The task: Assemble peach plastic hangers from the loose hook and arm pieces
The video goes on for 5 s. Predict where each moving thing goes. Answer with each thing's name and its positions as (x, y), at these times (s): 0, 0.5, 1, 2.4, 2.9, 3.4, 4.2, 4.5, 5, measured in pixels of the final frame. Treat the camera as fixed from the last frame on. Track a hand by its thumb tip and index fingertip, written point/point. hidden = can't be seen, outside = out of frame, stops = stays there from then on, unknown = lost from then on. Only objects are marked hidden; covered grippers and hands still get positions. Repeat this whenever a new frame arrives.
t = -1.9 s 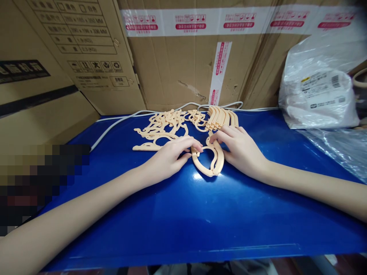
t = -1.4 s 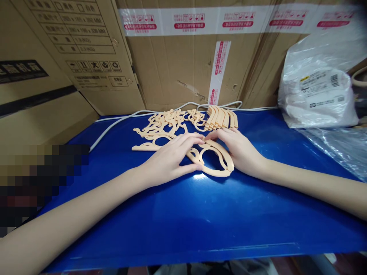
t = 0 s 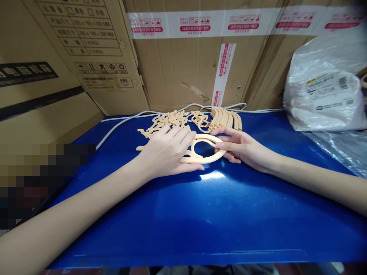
folded peach plastic hanger: (201, 150) (200, 148) (187, 132) (161, 139) (161, 139) (162, 140) (162, 140) (164, 140) (160, 141)
left hand: (206, 171)/(191, 138) (204, 169)/(198, 131) (188, 151)/(186, 117) (162, 148)/(163, 126) (163, 149)/(163, 127) (162, 150)/(163, 127) (161, 149)/(164, 124) (175, 144)/(174, 114) (212, 179)/(209, 145)
right hand: (216, 146)/(212, 136) (218, 146)/(209, 133) (223, 133)/(211, 129) unknown

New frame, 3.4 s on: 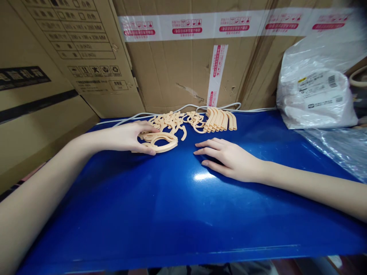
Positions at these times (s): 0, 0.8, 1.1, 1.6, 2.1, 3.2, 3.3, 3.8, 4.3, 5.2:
peach plastic hanger arm: hidden hidden hidden hidden hidden (223, 151) (212, 165) (207, 163) (212, 167) (212, 168)
peach plastic hanger arm: hidden hidden hidden hidden hidden (226, 148) (215, 162) (210, 158) (211, 162) (210, 162)
left hand: (157, 151)/(158, 129) (155, 150)/(159, 125) (168, 145)/(168, 115) (205, 179)/(202, 145) (205, 180)/(204, 153) (205, 181)/(203, 145) (206, 183)/(207, 147) (201, 172)/(204, 163) stops
right hand: (204, 164)/(194, 156) (204, 163)/(195, 156) (204, 163)/(195, 155) (212, 143)/(210, 141) (232, 120)/(233, 115) (236, 169)/(226, 154) (233, 189)/(224, 178) (210, 167)/(215, 158) (205, 149)/(209, 149) (196, 132)/(200, 135)

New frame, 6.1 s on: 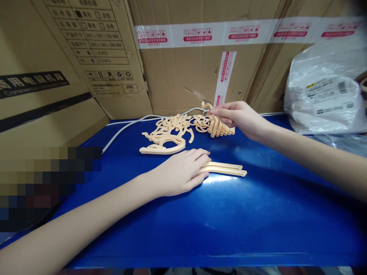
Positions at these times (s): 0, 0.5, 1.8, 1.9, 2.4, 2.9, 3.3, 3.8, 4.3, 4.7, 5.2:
peach plastic hanger hook: (206, 106) (227, 148) (224, 155) stops
peach plastic hanger arm: hidden hidden hidden hidden hidden hidden (227, 123) (227, 123) (227, 123) (229, 128) (238, 108)
right hand: (209, 113)/(210, 120) (229, 156)/(232, 158) (201, 120)/(201, 119) (202, 119)/(200, 118) (204, 123)/(205, 119) (206, 113)/(214, 100) (223, 115)/(231, 104) (218, 105)/(224, 97) (229, 131)/(247, 139) (228, 134)/(238, 141) (240, 117)/(240, 121)

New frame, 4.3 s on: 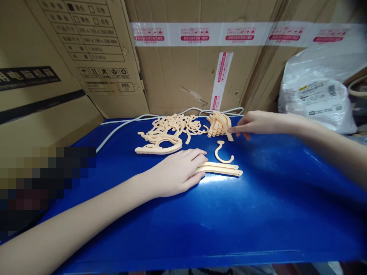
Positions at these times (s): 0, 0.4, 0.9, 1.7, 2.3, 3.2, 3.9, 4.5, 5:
peach plastic hanger arm: (218, 170) (217, 171) (217, 170) (217, 170) (217, 170) (218, 170) (218, 170) (221, 171) (227, 176)
peach plastic hanger hook: (220, 155) (220, 155) (220, 155) (220, 155) (220, 155) (217, 155) (218, 155) (215, 137) (218, 132)
peach plastic hanger arm: (226, 128) (225, 128) (234, 109) (227, 121) (228, 122) (228, 121) (228, 121) (228, 121) hidden
left hand: (206, 174)/(208, 167) (206, 175)/(208, 167) (206, 174)/(208, 167) (207, 174)/(208, 168) (207, 174)/(209, 167) (206, 174)/(207, 167) (206, 174)/(203, 167) (205, 173)/(203, 172) (208, 172)/(203, 171)
right hand: (226, 131)/(243, 139) (224, 134)/(234, 141) (236, 117)/(236, 122) (225, 123)/(232, 125) (225, 122)/(230, 126) (221, 145)/(212, 145) (221, 145)/(223, 146) (207, 150)/(208, 150) (211, 142)/(212, 146)

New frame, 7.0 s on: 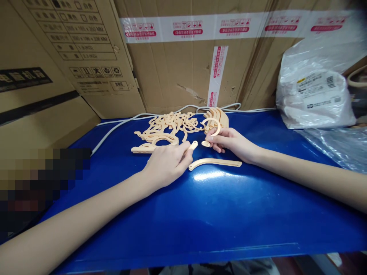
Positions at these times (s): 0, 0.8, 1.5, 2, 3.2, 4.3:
peach plastic hanger arm: (186, 154) (191, 153) (195, 155) stops
left hand: (192, 150)/(186, 158) (197, 152)/(189, 159) (200, 155)/(194, 159) (201, 158)/(194, 159) (200, 155)/(195, 155) (201, 158)/(195, 156)
right hand: (206, 139)/(208, 143) (208, 139)/(211, 133) (210, 142)/(209, 129) (209, 146)/(208, 133) (210, 139)/(207, 129) (209, 142)/(207, 132)

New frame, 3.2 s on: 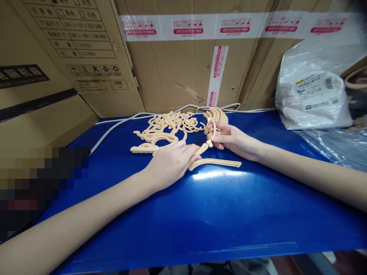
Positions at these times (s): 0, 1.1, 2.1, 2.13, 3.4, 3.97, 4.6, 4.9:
left hand: (200, 155)/(195, 155) (201, 158)/(195, 156) (201, 162)/(198, 161) (201, 161)/(197, 161) (197, 159)/(189, 161) (196, 158)/(189, 161) stops
right hand: (211, 140)/(207, 130) (209, 143)/(208, 132) (210, 147)/(203, 136) (209, 147)/(203, 136) (206, 146)/(205, 135) (207, 142)/(208, 135) stops

